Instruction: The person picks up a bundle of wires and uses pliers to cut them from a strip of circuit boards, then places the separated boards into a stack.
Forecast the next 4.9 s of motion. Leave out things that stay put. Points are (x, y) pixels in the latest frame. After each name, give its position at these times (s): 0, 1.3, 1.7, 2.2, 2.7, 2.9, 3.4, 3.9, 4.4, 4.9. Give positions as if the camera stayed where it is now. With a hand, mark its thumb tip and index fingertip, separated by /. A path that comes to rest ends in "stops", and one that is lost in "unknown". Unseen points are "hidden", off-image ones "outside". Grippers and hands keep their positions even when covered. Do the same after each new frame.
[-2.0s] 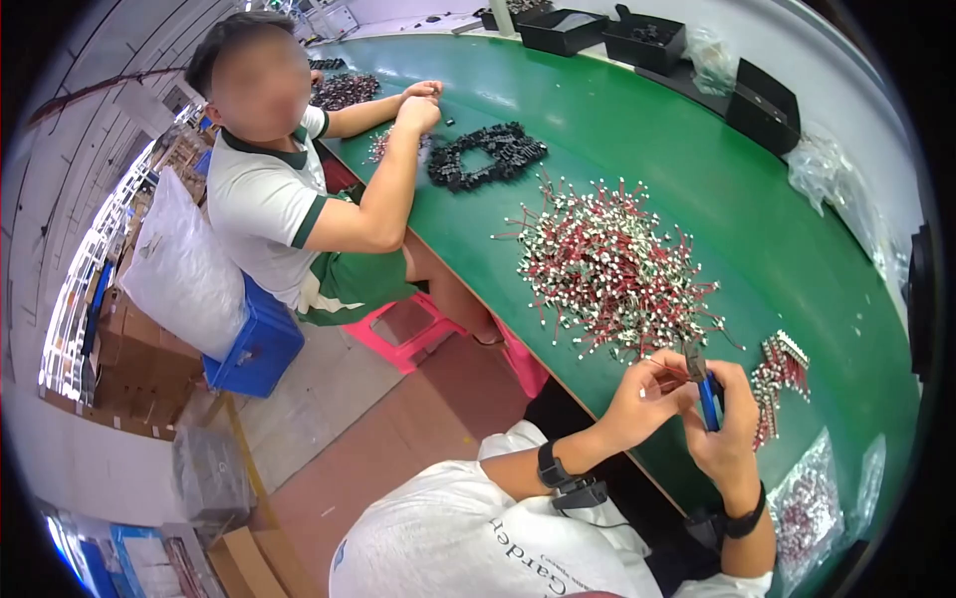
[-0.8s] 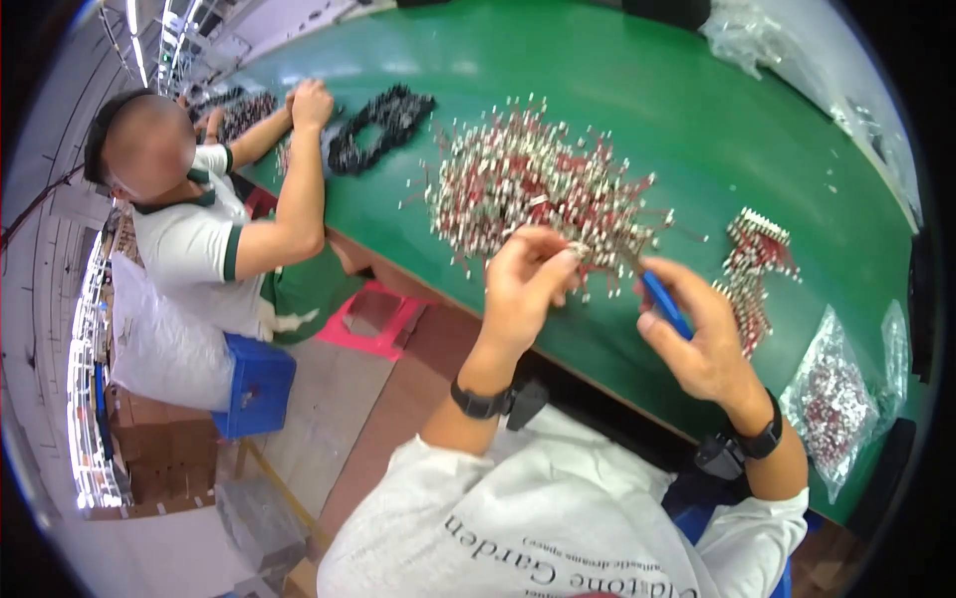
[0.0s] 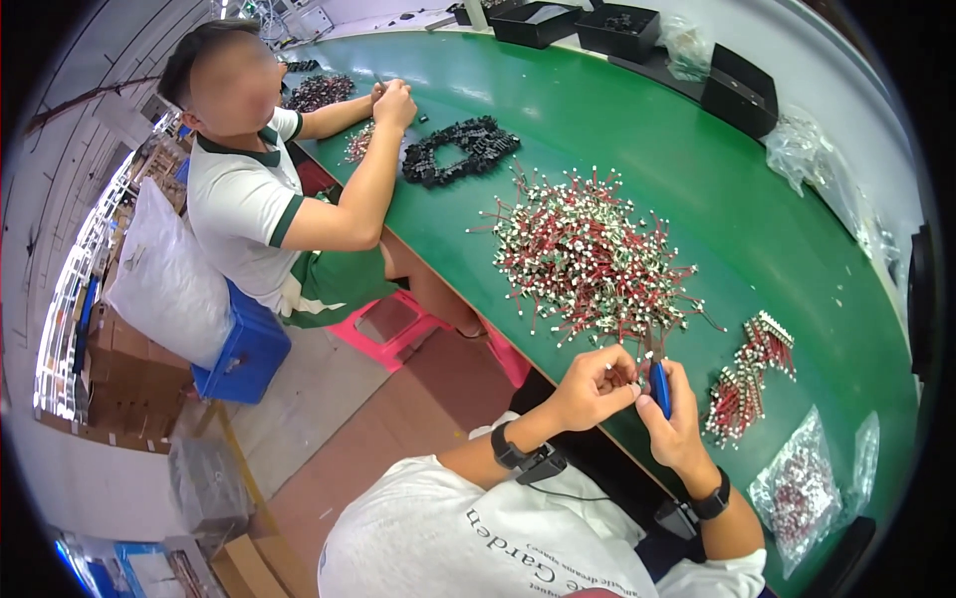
blue-handled pliers: (657, 374) (665, 385) (661, 365) (663, 361) (647, 382) (645, 383) (653, 408) (663, 410) (633, 407) (664, 384)
short circuit board strip with red wires: (621, 380) (610, 378) (601, 358) (606, 348) (586, 350) (573, 334) (535, 55) (543, 75) (558, 331) (622, 347)
left hand: (633, 391)/(628, 380) (625, 384)/(621, 375) (618, 368)/(610, 363) (615, 353)/(621, 331) (595, 357)/(592, 341) (585, 332)/(580, 315) (528, 69)/(495, 27) (529, 98)/(563, 70) (567, 342)/(566, 330) (634, 358)/(633, 350)
right hand: (645, 397)/(649, 368) (657, 405)/(660, 363) (651, 389)/(661, 354) (662, 388)/(665, 349) (659, 404)/(649, 364) (653, 406)/(648, 367) (647, 424)/(653, 390) (655, 426)/(661, 392) (633, 431)/(642, 386) (650, 415)/(661, 374)

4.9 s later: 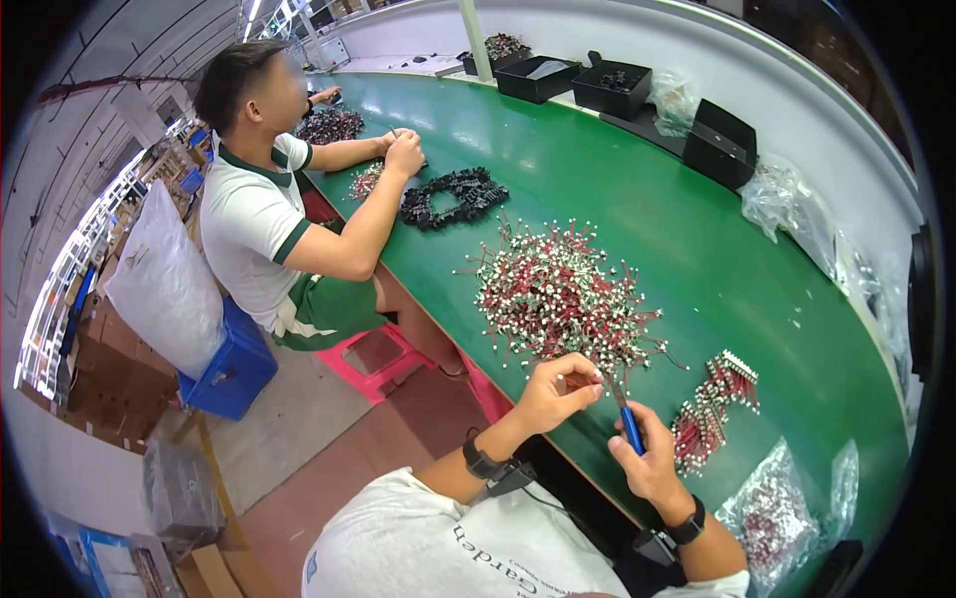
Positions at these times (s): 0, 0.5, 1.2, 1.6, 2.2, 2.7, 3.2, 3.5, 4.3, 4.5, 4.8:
blue-handled pliers: (626, 416) (622, 425) (616, 428) (626, 418) (644, 400) (607, 408) (605, 411) (602, 416) (648, 346) (647, 363) (611, 394)
short circuit board strip with red wires: (586, 380) (586, 385) (581, 388) (582, 389) (560, 366) (563, 380) (559, 386) (559, 388) (538, 359) (545, 360) (558, 363)
left hand: (596, 391)/(596, 383) (598, 396)/(599, 386) (592, 399)/(595, 386) (593, 397)/(595, 385) (571, 372)/(571, 361) (560, 378)/(565, 368) (557, 385)/(563, 376) (561, 392)/(563, 379) (547, 367)/(544, 352) (556, 366)/(552, 351) (562, 369)/(561, 356)

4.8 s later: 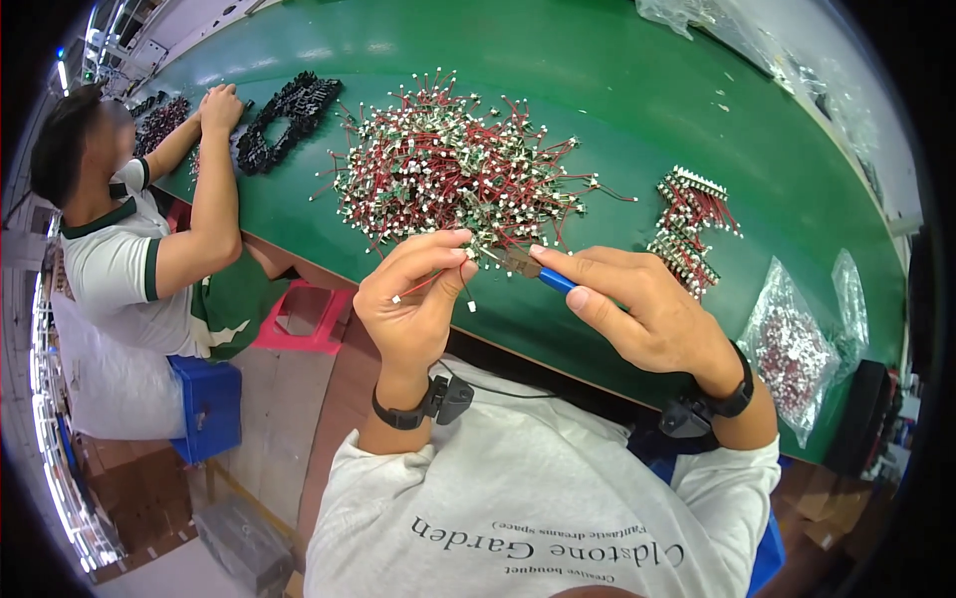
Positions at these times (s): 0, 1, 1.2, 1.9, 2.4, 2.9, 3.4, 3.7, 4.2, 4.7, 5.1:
blue-handled pliers: (547, 277) (558, 240) (572, 184) (775, 136) (794, 133) (767, 116) (629, 239) (616, 237) (633, 238) (608, 242) (604, 247)
short circuit board strip with red wires: (460, 260) (419, 249) (429, 221) hidden hidden hidden hidden hidden hidden hidden hidden
green circuit board strip with red wires: hidden hidden hidden (700, 261) (697, 272) (638, 176) (488, 226) (483, 210) (477, 217) (479, 245) (479, 254)
left hand: (469, 265)/(459, 250) (428, 255)/(420, 238) (451, 222)/(432, 202) (682, 242)/(712, 239) (693, 281)/(710, 266) (639, 198)/(633, 148) (498, 245)/(455, 220) (478, 231)/(452, 203) (494, 230)/(472, 185) (505, 235)/(490, 205) (513, 247)/(499, 220)
right hand: (580, 296)/(541, 251) (584, 256)/(553, 220) (591, 206)/(583, 158) (795, 172)/(789, 128) (815, 174)/(798, 134) (779, 157)/(752, 122) (666, 268)/(625, 219) (646, 268)/(611, 216) (666, 266)/(627, 223) (638, 267)/(607, 225) (636, 271)/(604, 230)

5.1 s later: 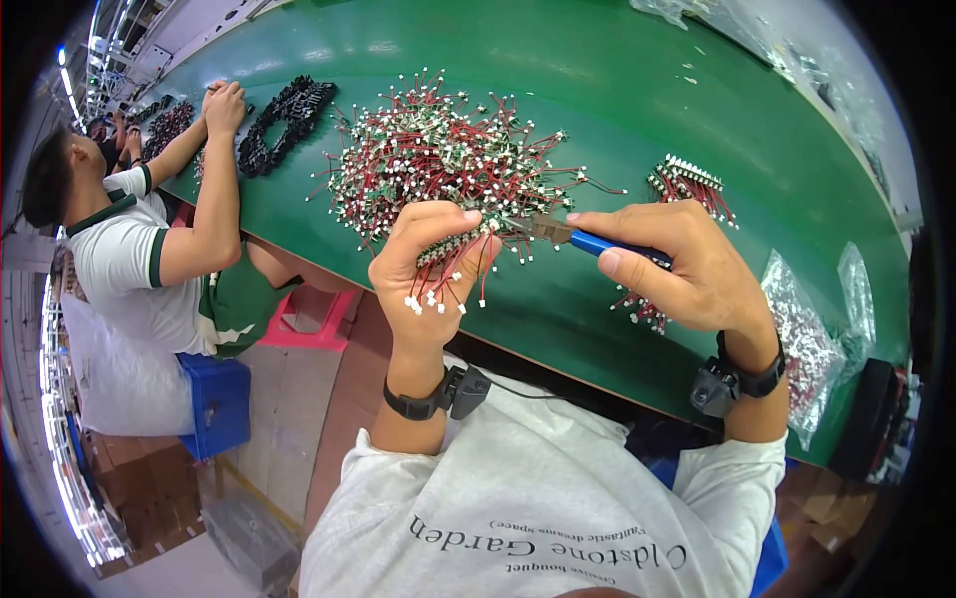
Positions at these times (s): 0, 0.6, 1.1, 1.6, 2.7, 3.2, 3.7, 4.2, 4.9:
blue-handled pliers: (580, 239) (562, 252) (559, 181) (548, 239) (566, 175) (553, 230) (544, 247) (556, 196) (537, 243)
green circuit board strip with red wires: (456, 248) (453, 253) (403, 228) (447, 240) (420, 234) (447, 241) (448, 239) (440, 228) (436, 221)
left hand: (491, 241)/(473, 215) (473, 243)/(472, 231) (427, 228)/(412, 206) (475, 235)/(462, 222) (438, 236)/(429, 214) (476, 235)/(459, 215) (467, 243)/(451, 224) (461, 226)/(447, 207) (439, 233)/(428, 210)
right hand: (612, 262)/(581, 221) (595, 268)/(568, 242) (577, 209)/(564, 180) (580, 254)/(551, 222) (578, 216)/(566, 187) (583, 248)/(555, 213) (572, 260)/(544, 244) (577, 218)/(558, 180) (561, 235)/(525, 239)

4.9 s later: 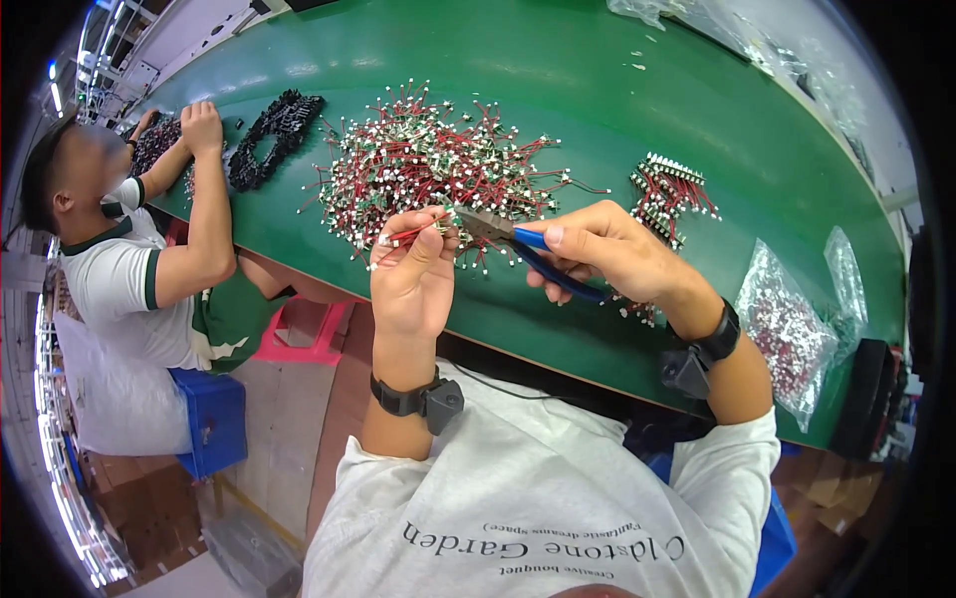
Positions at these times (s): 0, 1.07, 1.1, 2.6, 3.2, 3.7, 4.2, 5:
blue-handled pliers: (526, 244) (528, 239) (529, 238) (503, 212) (535, 159) (507, 213) (506, 215) (519, 196)
green circuit board strip with red wires: (427, 227) (437, 236) (438, 235) (418, 210) (387, 208) (427, 215) (429, 215) (420, 214)
left hand: (431, 238)/(419, 217) (440, 234)/(442, 215) (440, 233)/(442, 214) (426, 206)/(421, 188) (395, 211)/(389, 193) (441, 211)/(426, 193) (435, 209)/(427, 196) (431, 216)/(417, 196)
right hand: (548, 234)/(513, 241) (557, 253)/(528, 218) (556, 253)/(528, 218) (533, 230)/(503, 195) (547, 175)/(540, 143) (533, 232)/(509, 200) (531, 232)/(506, 199) (546, 207)/(526, 171)

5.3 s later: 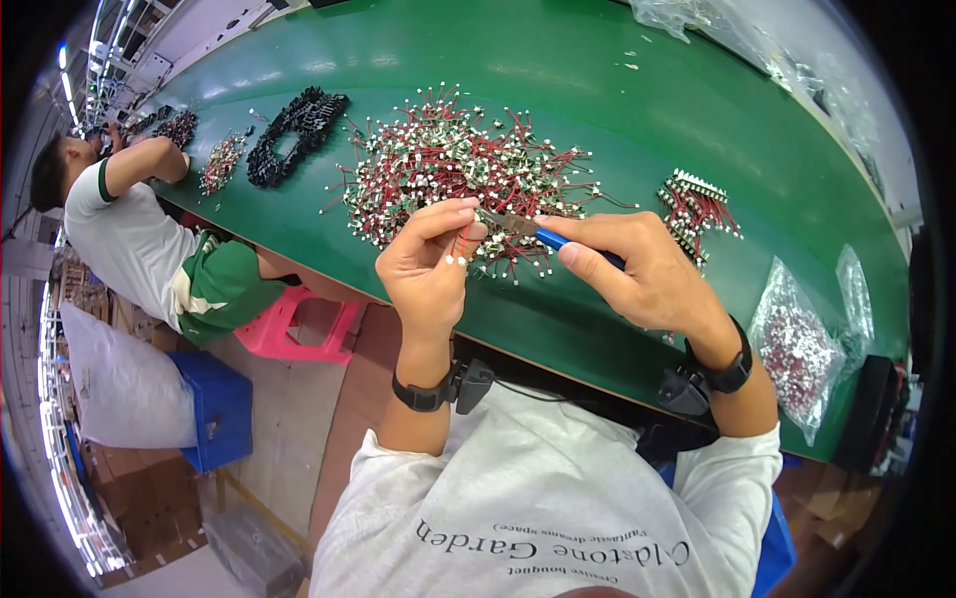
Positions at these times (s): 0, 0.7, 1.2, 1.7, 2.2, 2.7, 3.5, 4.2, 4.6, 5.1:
blue-handled pliers: (545, 236) (550, 244) (575, 193) (543, 245) (558, 244) (557, 251) (656, 149) (698, 124) (711, 127) (640, 170)
green circuit board strip with red wires: (468, 229) (468, 218) (467, 216) (466, 230) (490, 228) (473, 229) hidden hidden hidden hidden
green circuit board strip with red wires: hidden hidden hidden hidden hidden hidden hidden hidden (645, 250) (627, 231)
left hand: (478, 230)/(468, 211) (463, 229)/(453, 212) (469, 221)/(460, 205) (482, 234)/(464, 220) (488, 231)/(487, 216) (470, 235)/(462, 225) (515, 155)/(467, 103) (658, 258)/(691, 235) (626, 232)/(633, 204) (622, 268)/(608, 228)
right hand: (572, 255)/(550, 225) (572, 237)/(543, 250) (596, 219)/(581, 180) (573, 264)/(547, 230) (582, 258)/(562, 228) (579, 257)/(552, 238) (672, 172)/(667, 130) (706, 161)/(712, 126) (708, 160)/(720, 122) (637, 217)/(630, 163)

